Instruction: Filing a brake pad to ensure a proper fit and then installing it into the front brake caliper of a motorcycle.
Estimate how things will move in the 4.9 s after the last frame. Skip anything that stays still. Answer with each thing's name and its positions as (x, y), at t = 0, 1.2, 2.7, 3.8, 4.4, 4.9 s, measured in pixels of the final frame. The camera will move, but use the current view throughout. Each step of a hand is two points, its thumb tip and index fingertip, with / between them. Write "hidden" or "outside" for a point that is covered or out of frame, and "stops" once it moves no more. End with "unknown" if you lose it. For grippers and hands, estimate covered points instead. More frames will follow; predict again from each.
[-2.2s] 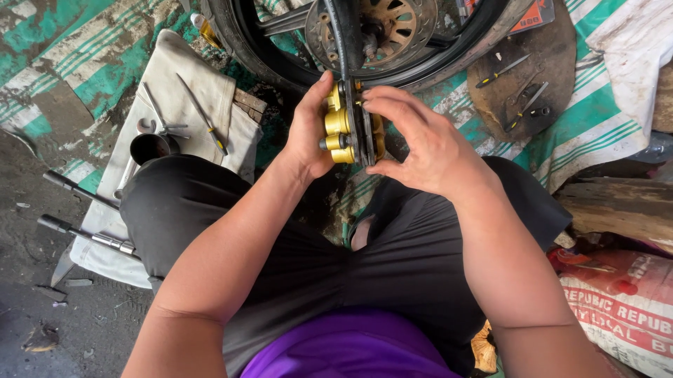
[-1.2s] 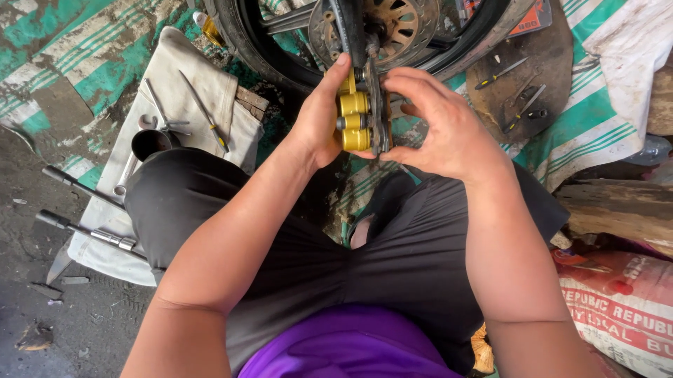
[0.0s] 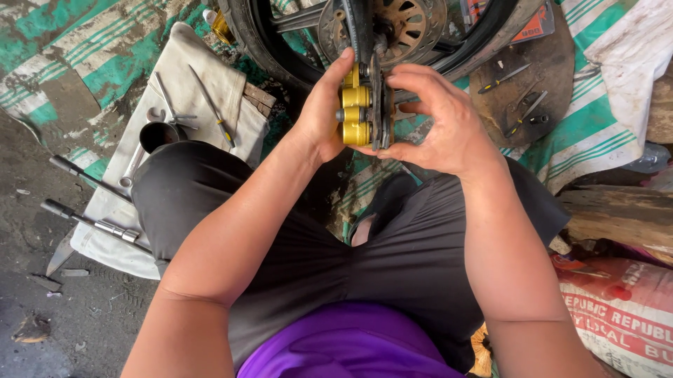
gold brake caliper with pads: (365, 107) (358, 120) (387, 104) (357, 117) (339, 117) (320, 114)
short silver pad pin: (186, 117) (186, 117) hidden (409, 122) (417, 99) (381, 103)
short silver pad pin: (188, 126) (188, 126) hidden hidden (436, 94) (413, 92)
left hand: (351, 50)/(374, 79) (347, 66)/(370, 101) (374, 70)/(380, 101) (339, 61)/(381, 85) (317, 63)/(363, 91) (296, 57)/(353, 91)
right hand: (377, 150)/(387, 83) (421, 122)/(429, 61) (203, 120)/(198, 119) (415, 107)/(407, 111) (415, 110)/(406, 102) (398, 102)/(386, 95)

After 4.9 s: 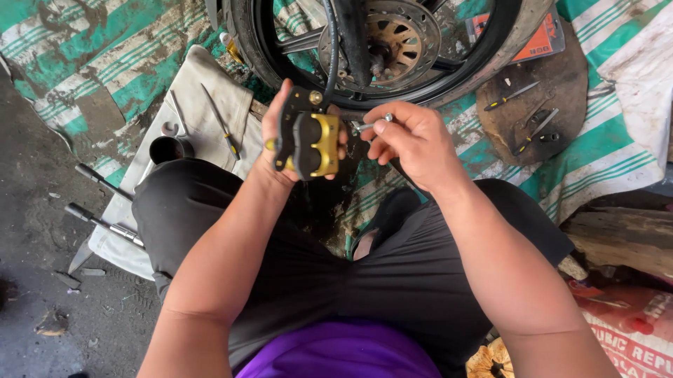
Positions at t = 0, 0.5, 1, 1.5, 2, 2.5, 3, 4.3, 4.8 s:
gold brake caliper with pads: (306, 136) (263, 134) (285, 137) (297, 139) (300, 135) (294, 131) (274, 131) (256, 118) (262, 120)
short silver pad pin: (367, 126) (338, 123) (342, 132) hidden hidden hidden hidden (283, 131) (284, 133)
short silver pad pin: (387, 119) (366, 115) (367, 114) hidden hidden hidden hidden (289, 148) (286, 149)
left hand: (284, 84)/(337, 115) (265, 76)/(301, 122) (279, 79)/(319, 121) (288, 86)/(325, 122) (248, 136)/(307, 132) (309, 169)/(288, 128) (283, 144)/(285, 135) (240, 119)/(276, 121) (249, 121)/(276, 120)
right hand: (376, 127)/(365, 120) (346, 130)/(341, 122) (349, 120)/(346, 132) (328, 128)/(335, 147) (311, 122)/(332, 148) (294, 120)/(324, 148) (283, 123)/(310, 149) (296, 137)/(294, 128) (295, 137)/(291, 130)

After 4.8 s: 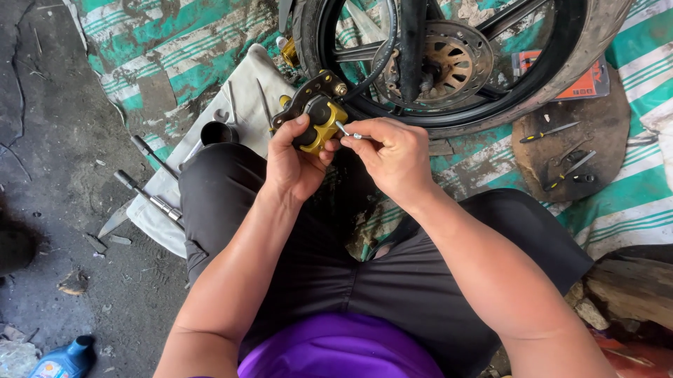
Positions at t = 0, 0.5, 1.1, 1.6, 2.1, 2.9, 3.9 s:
gold brake caliper with pads: (317, 116) (323, 118) (323, 115) (316, 111) (314, 103) (331, 112) (343, 116)
short silver pad pin: (342, 128) (348, 129) (344, 123) (340, 117) (336, 103) (356, 117) (371, 131)
short silver pad pin: (357, 136) (367, 129) (379, 140) (388, 148) (364, 148) (335, 153) hidden
left hand: (306, 114)/(328, 118) (316, 121)/(337, 123) (317, 120)/(342, 127) (298, 104)/(333, 121) (294, 98)/(340, 105) (316, 108)/(348, 116) (346, 124)/(344, 118)
right hand: (349, 134)/(348, 126) (344, 136)/(354, 126) (341, 128)/(345, 113) (385, 144)/(378, 130) (370, 155)/(366, 143) (340, 162)/(337, 154) (352, 154)/(354, 162)

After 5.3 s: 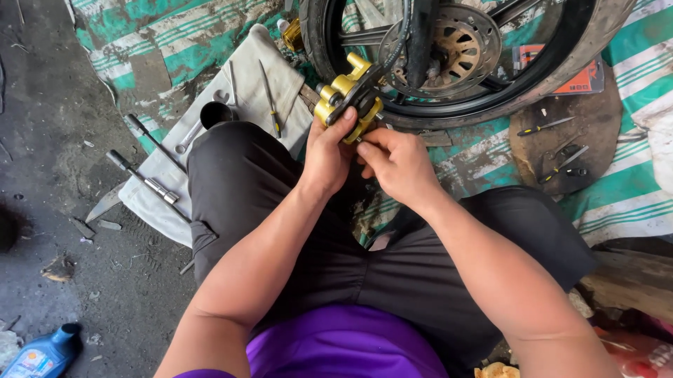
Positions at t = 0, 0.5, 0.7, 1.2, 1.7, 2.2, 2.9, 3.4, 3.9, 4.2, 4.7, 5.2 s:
gold brake caliper with pads: (350, 100) (353, 106) (354, 106) (366, 108) (339, 105) (328, 101) (319, 95) (319, 95) (319, 97) (320, 97) (321, 97) (353, 116)
left hand: (354, 107)/(347, 103) (364, 120)/(351, 105) (362, 123)/(350, 112) (377, 132)/(357, 101) (347, 124)/(315, 106) (327, 114)/(312, 110) (316, 109)/(312, 110) (313, 103)/(318, 105) (315, 102)/(317, 105) (316, 102)/(318, 106) (321, 107)/(321, 108) (374, 135)/(336, 114)
right hand: (360, 142)/(357, 149) (386, 122)/(381, 131) (386, 121)/(379, 132) (378, 110)/(375, 97) (353, 112)/(353, 101) (349, 129)/(339, 96) (338, 120)/(344, 93) (339, 116)/(342, 92) (338, 119)/(341, 96) (336, 116)/(341, 96) (343, 122)/(342, 96) (365, 89)/(362, 86)

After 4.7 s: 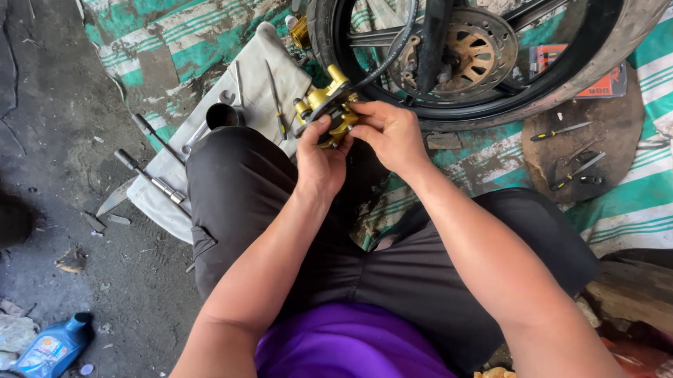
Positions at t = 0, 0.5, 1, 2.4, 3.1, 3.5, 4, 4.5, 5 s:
gold brake caliper with pads: (328, 107) (361, 125) (396, 140) (388, 104) (380, 119) (360, 117) stops
silver L-shaped hex key: (239, 84) (239, 84) (239, 84) hidden (436, 140) (425, 154) (409, 144) (402, 139) (407, 143)
left hand: (328, 118)/(328, 117) (382, 146)/(344, 122) (364, 124)/(325, 98) (421, 186)/(399, 131) (392, 146)/(368, 107) (343, 112)/(354, 114) (347, 111)/(358, 118) (358, 117)/(353, 114) (363, 120)/(352, 117)
right hand: (350, 132)/(350, 106) (373, 104)/(370, 99) (249, 91)/(258, 91) (311, 101)/(306, 105) (438, 156)/(435, 145) (442, 160)/(433, 149) (430, 156)/(419, 146) (428, 156)/(416, 148) (426, 160)/(419, 145)

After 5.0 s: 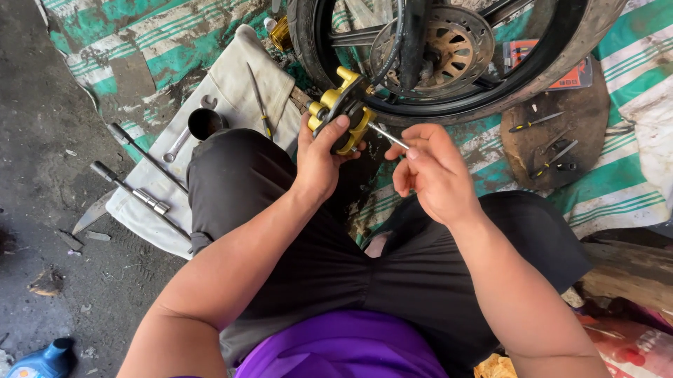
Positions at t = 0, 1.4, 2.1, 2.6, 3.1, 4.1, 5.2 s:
left hand: (345, 117)/(334, 115) (343, 119)/(327, 108) stops
right hand: (411, 154)/(403, 139) (409, 170)/(401, 153) (396, 188)/(386, 140) (404, 162)/(392, 148) (403, 152)/(391, 134) (412, 151)/(410, 147) (412, 158)/(389, 142)

